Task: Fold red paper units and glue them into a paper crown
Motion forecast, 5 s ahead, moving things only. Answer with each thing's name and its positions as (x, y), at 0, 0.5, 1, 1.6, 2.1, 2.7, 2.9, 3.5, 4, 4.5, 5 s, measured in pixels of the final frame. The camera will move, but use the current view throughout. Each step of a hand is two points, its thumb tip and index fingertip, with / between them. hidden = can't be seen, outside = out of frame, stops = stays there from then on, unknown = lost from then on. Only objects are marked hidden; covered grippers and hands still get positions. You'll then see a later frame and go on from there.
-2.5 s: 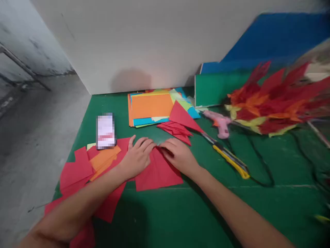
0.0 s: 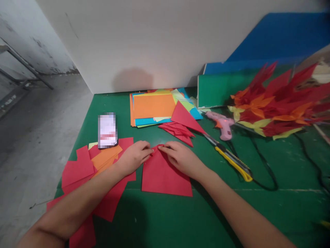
left hand: (152, 153)/(154, 153) (152, 154)/(154, 155) (152, 154)/(154, 154) (152, 154)/(155, 154) (151, 154)/(152, 156) (149, 156)/(146, 160) (151, 151)/(148, 151) (156, 159)/(158, 156) (158, 163)/(154, 165) (157, 163)/(154, 163) (155, 161)/(154, 155)
right hand: (167, 152)/(157, 149) (168, 152)/(157, 147) (167, 152)/(158, 148) (166, 152)/(158, 147) (167, 152)/(157, 148) (169, 151)/(161, 146) (169, 151)/(160, 146) (170, 151)/(159, 142) (168, 151)/(160, 147) (165, 152)/(161, 144) (169, 155)/(164, 143)

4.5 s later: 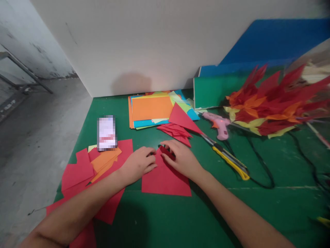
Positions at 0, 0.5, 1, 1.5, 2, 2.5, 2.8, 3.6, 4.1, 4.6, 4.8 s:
red paper sheet with creased corners: (164, 172) (163, 172) (169, 175) (171, 166) (167, 168) (155, 155) (152, 155) (151, 158) stops
left hand: (156, 164)/(153, 165) (155, 162)/(153, 156) (156, 170)/(159, 171) (156, 170)/(158, 167) (159, 180)/(153, 168) (159, 171)/(158, 163) (159, 168)/(155, 159) (160, 168)/(158, 166) (161, 177)/(166, 164) stops
right hand: (164, 153)/(160, 145) (167, 156)/(163, 144) (166, 153)/(157, 146) (169, 148)/(162, 142) (163, 157)/(152, 149) (170, 149)/(164, 137) (161, 161)/(157, 144) (168, 153)/(172, 158) (166, 150)/(165, 142) (166, 145)/(167, 144) (170, 144)/(167, 140)

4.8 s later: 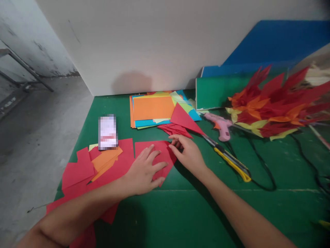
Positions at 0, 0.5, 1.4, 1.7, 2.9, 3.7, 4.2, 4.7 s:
left hand: (164, 179)/(167, 164) (164, 178)/(161, 158) (164, 175)/(158, 149) (165, 175)/(158, 147) (164, 175)/(157, 156) (164, 175)/(157, 156) (163, 176)/(156, 158) (164, 176)/(158, 156)
right hand: (171, 144)/(168, 140) (171, 143)/(169, 140) (161, 158)/(157, 158) (163, 161)/(157, 157) (163, 161)/(154, 159) (163, 162)/(154, 158) (162, 162)/(155, 158) (163, 156)/(157, 156)

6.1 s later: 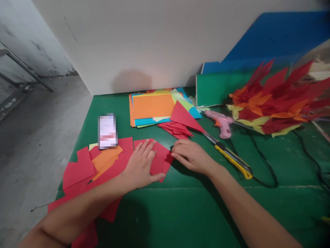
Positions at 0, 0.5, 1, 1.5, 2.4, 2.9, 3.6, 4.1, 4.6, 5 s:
left hand: (163, 174)/(158, 156) (154, 151)/(146, 140) unknown
right hand: (171, 154)/(172, 158) (162, 161)/(155, 149) (163, 161)/(156, 151) (163, 160)/(157, 152) (163, 160)/(156, 153) (163, 161)/(156, 153) (163, 161)/(156, 153) (164, 160)/(159, 155) (170, 152)/(159, 149) (164, 147)/(154, 141)

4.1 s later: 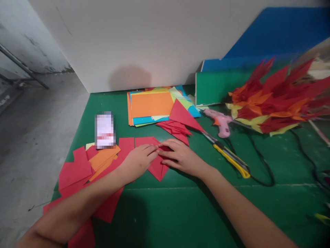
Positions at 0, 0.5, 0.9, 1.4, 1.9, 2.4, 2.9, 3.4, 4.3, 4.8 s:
left hand: (153, 157)/(159, 152) (156, 159)/(159, 155) (155, 158)/(158, 156) (156, 158)/(158, 155) (158, 164)/(157, 156) (146, 143)/(144, 133) (143, 143)/(140, 130) (142, 141)/(137, 132) (144, 142)/(143, 136) (154, 155)/(157, 156)
right hand: (162, 159)/(157, 154) (168, 152)/(157, 148) (163, 147)/(152, 140) (168, 148)/(164, 151) (178, 148)/(176, 152) (162, 158)/(155, 153) (163, 158)/(155, 153) (162, 159)/(150, 152) (164, 158)/(153, 155) (163, 161)/(159, 156)

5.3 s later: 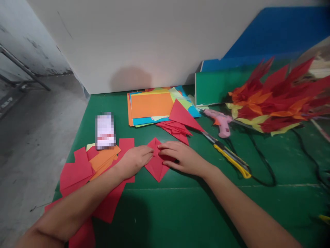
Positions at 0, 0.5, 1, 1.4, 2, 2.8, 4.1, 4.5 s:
left hand: (151, 156)/(155, 157) (152, 156)/(154, 156) (157, 161)/(156, 158) (159, 166)/(158, 155) (155, 170)/(158, 157) (155, 171)/(158, 158) (137, 155)/(137, 158) (133, 156)/(134, 161)
right hand: (164, 161)/(159, 157) (163, 161)/(158, 157) (164, 158)/(158, 155) (161, 152)/(150, 145) (159, 152)/(146, 147) (154, 153)/(138, 155) (157, 151)/(145, 150) (156, 151)/(146, 150)

